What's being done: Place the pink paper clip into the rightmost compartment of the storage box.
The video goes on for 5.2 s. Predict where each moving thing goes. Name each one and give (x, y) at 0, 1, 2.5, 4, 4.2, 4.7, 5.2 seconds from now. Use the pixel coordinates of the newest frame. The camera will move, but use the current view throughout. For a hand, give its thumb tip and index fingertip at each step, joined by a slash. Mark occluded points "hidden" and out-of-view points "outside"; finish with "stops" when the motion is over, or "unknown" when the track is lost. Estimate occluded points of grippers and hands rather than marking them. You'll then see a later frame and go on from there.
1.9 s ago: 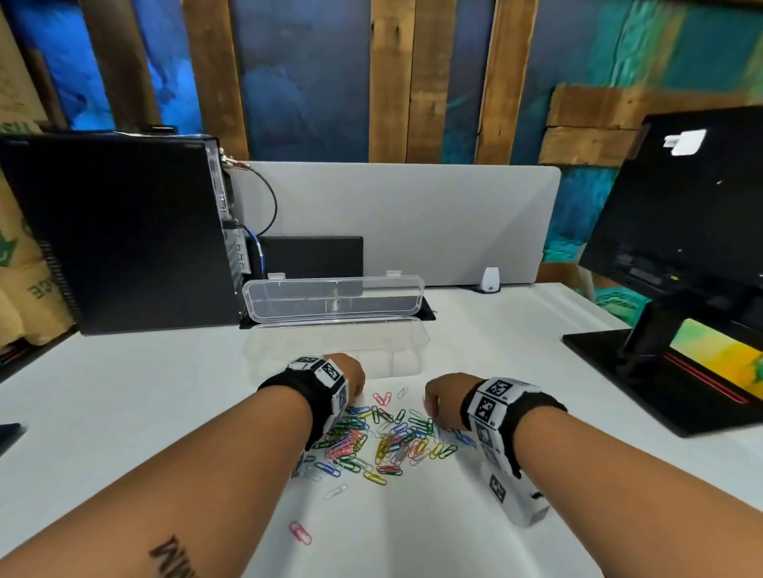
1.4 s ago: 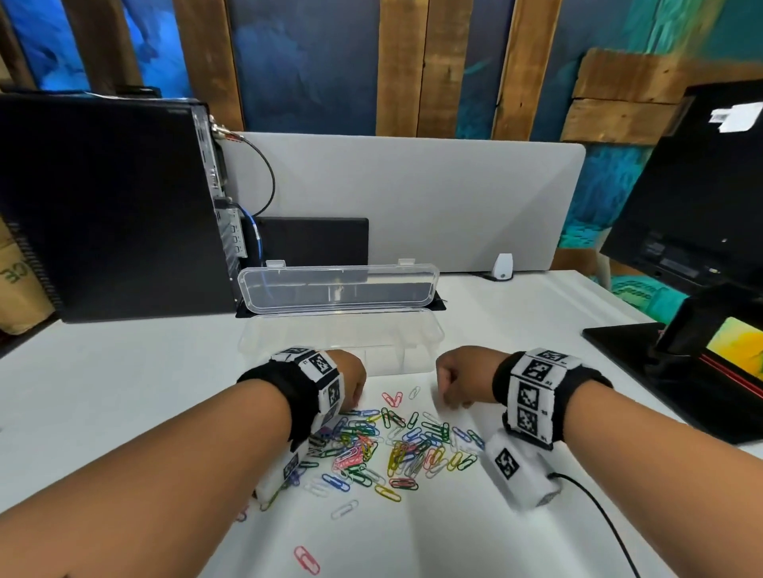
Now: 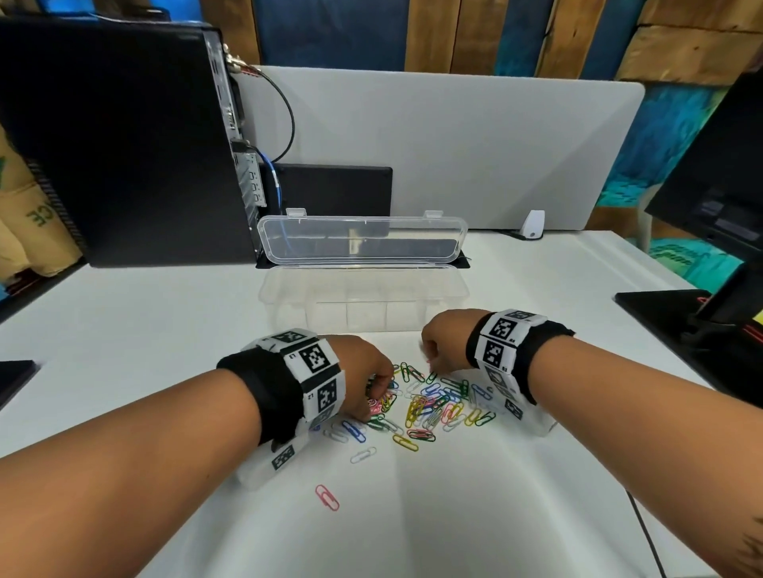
bunch of pink paper clips: hidden hidden (358, 348) (437, 309) stops
bunch of pink paper clips: hidden (460, 365) hidden (442, 310) stops
left hand: (376, 409)/(380, 391) (383, 387)/(381, 384) (354, 346)/(355, 341) (438, 268)/(452, 267) (429, 343)/(437, 348) (450, 371)/(454, 366) (441, 381)/(442, 380)
right hand: (426, 367)/(432, 355) (430, 358)/(443, 366) (416, 379)/(416, 372) (479, 285)/(473, 284) (470, 336)/(449, 338) (469, 358)/(464, 356) (484, 357)/(491, 355)

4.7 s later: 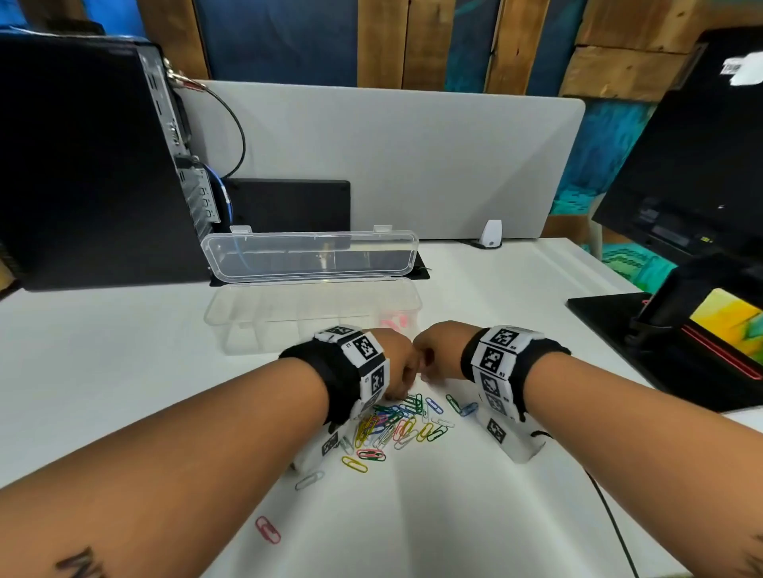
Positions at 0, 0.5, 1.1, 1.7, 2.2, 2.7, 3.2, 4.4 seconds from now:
bunch of white paper clips: hidden hidden hidden hidden hidden (444, 373) (469, 383) hidden
left hand: (403, 386)/(409, 380) (395, 396)/(396, 395) (384, 376)/(389, 370) (404, 372)/(390, 382) (419, 441)/(410, 422) (405, 408)/(398, 402) (381, 410)/(380, 397) (395, 442)/(381, 421)
right hand: (424, 371)/(419, 369) (437, 369)/(442, 368) (437, 427)/(427, 411) (432, 421)/(432, 414) (437, 428)/(438, 419) (449, 381)/(433, 371) (460, 374)/(453, 380) (474, 395)/(475, 402)

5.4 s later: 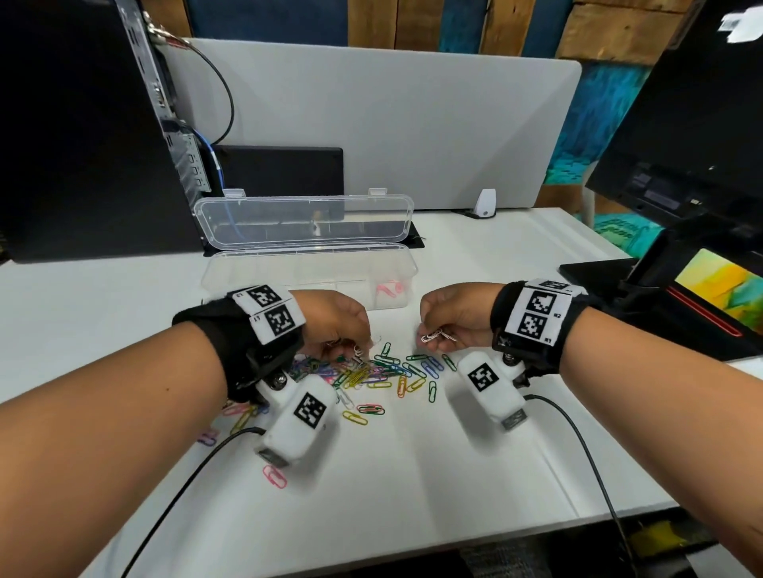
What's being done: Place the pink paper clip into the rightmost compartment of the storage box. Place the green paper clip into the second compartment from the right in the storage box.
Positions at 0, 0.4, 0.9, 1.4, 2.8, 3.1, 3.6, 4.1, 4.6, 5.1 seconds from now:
bunch of white paper clips: (356, 352) (321, 292) (329, 259) hidden hidden hidden hidden hidden hidden hidden
bunch of white paper clips: (436, 337) (406, 288) (373, 252) hidden hidden hidden hidden hidden hidden hidden
left hand: (361, 350)/(363, 341) (343, 289)/(354, 282) (347, 247)/(351, 248) (360, 232)/(356, 236) (383, 349)/(387, 339) (384, 354)/(377, 340) (381, 344)/(376, 343) (382, 338)/(392, 341) (382, 362)/(379, 356) (378, 350)/(375, 343)
right hand: (424, 333)/(427, 323) (396, 254)/(379, 282) (381, 221)/(361, 245) (386, 223)/(359, 244) (436, 335)/(439, 336) (417, 331)/(414, 335) (409, 373)/(416, 354) (409, 373)/(412, 363) (409, 379)/(417, 369) (412, 355)/(419, 351)

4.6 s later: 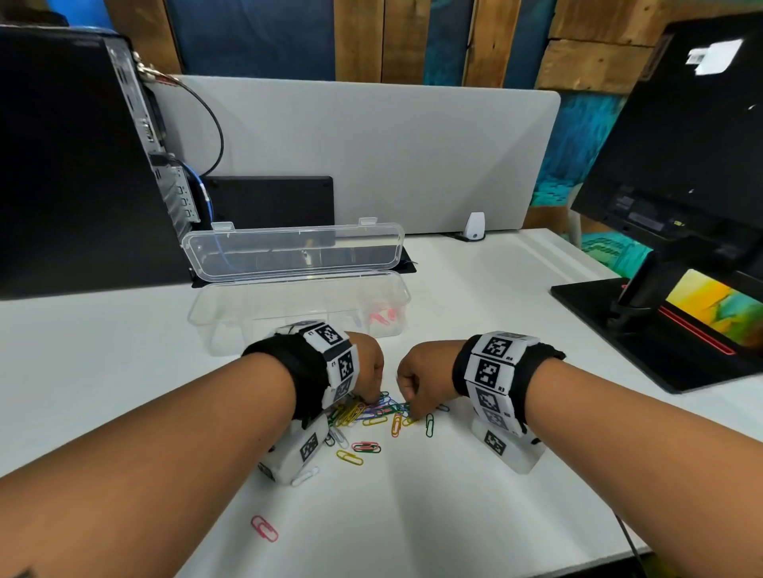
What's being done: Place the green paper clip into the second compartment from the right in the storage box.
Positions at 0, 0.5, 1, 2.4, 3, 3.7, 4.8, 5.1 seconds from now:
bunch of green paper clips: hidden (377, 372) (354, 362) (356, 377) (329, 383) hidden hidden hidden
bunch of green paper clips: hidden (403, 383) (414, 370) (431, 386) (409, 377) hidden hidden hidden
left hand: (377, 394)/(374, 388) (372, 383)/(369, 375) (360, 358)/(376, 362) (369, 382)/(363, 368) (352, 368)/(355, 382) (371, 444)/(379, 435) (364, 451)/(353, 443) (351, 426)/(347, 419)
right hand: (406, 412)/(413, 402) (407, 387)/(414, 383) (426, 371)/(408, 378) (428, 416)/(431, 412) (419, 384)/(399, 384) (375, 392)/(371, 385) (379, 405)/(385, 397) (379, 396)/(380, 392)

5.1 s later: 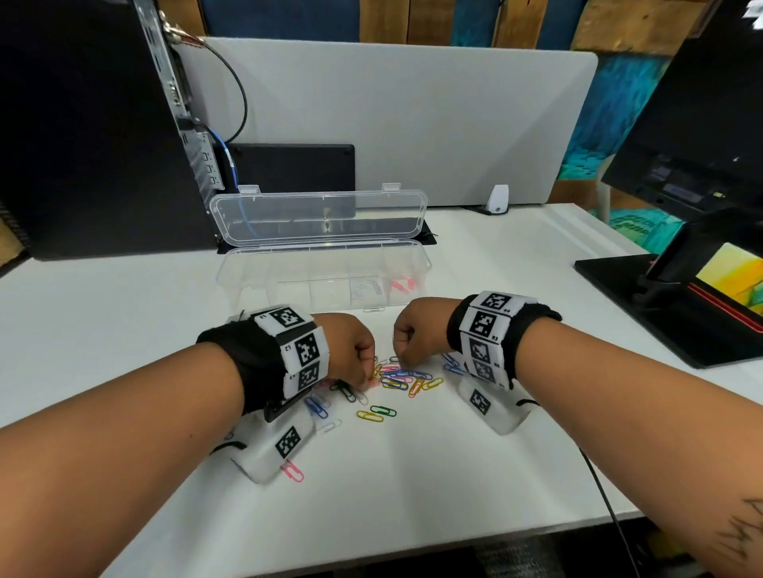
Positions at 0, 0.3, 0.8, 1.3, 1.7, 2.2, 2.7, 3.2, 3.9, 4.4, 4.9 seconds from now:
bunch of green paper clips: hidden hidden hidden (307, 277) (311, 254) (326, 292) stops
bunch of green paper clips: hidden (407, 343) (429, 318) (379, 262) (354, 250) (334, 291) stops
bunch of yellow paper clips: hidden hidden hidden hidden hidden hidden hidden hidden (359, 354) (340, 347) hidden
left hand: (372, 384)/(368, 377) (387, 405)/(391, 397) (385, 393)/(380, 386) (323, 277)/(320, 266) (328, 253)/(324, 243) (316, 244)/(329, 240) (361, 344)/(369, 337) (377, 413)/(379, 407) (354, 373)/(368, 363) (348, 338)/(353, 349) (362, 374)/(363, 366)
right hand: (399, 359)/(400, 355) (412, 351)/(416, 348) (411, 325)/(414, 321) (357, 260)/(353, 264) (337, 253)/(335, 246) (364, 257)/(335, 246) (413, 323)/(403, 326) (423, 390)/(407, 385) (424, 369)/(421, 369) (430, 352)/(421, 360) (435, 390)/(435, 384)

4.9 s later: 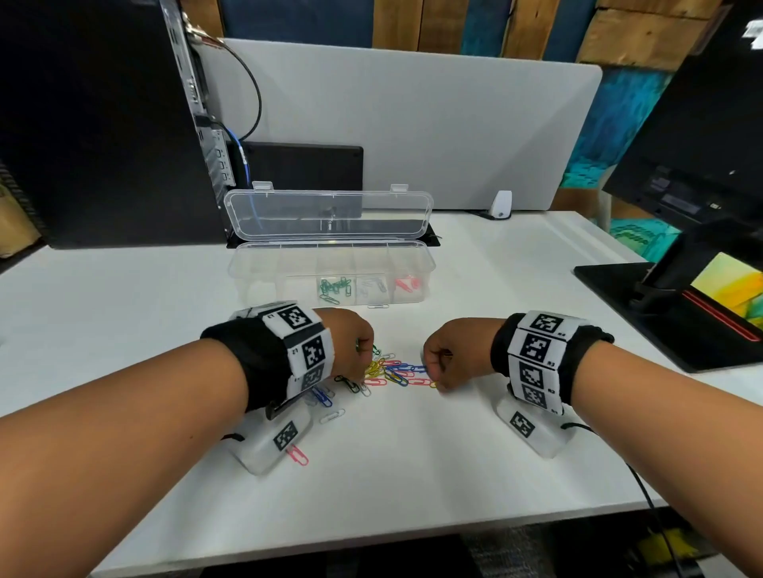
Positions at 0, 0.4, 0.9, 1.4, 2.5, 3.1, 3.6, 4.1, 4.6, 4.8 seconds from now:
bunch of yellow paper clips: hidden hidden hidden (356, 333) (320, 332) hidden hidden (291, 354) (295, 277) (290, 244)
bunch of yellow paper clips: hidden hidden (419, 343) (423, 347) hidden (406, 351) (383, 319) (363, 290) (344, 263) (316, 250)
left hand: (366, 366)/(367, 358) (382, 370)/(378, 358) (367, 364)/(368, 360) (349, 337)/(350, 332) (348, 329)/(339, 328) (313, 430)/(302, 407) (307, 429)/(296, 419) (302, 356)/(297, 351) (286, 288)/(293, 272) (283, 263)/(290, 251)
right hand: (435, 384)/(436, 378) (435, 385)/(438, 379) (426, 344)/(407, 342) (409, 343)/(402, 353) (398, 377)/(395, 373) (388, 344)/(395, 343) (355, 352)/(359, 352) (358, 354)/(362, 353) (327, 267)/(332, 266) (299, 254)/(305, 253)

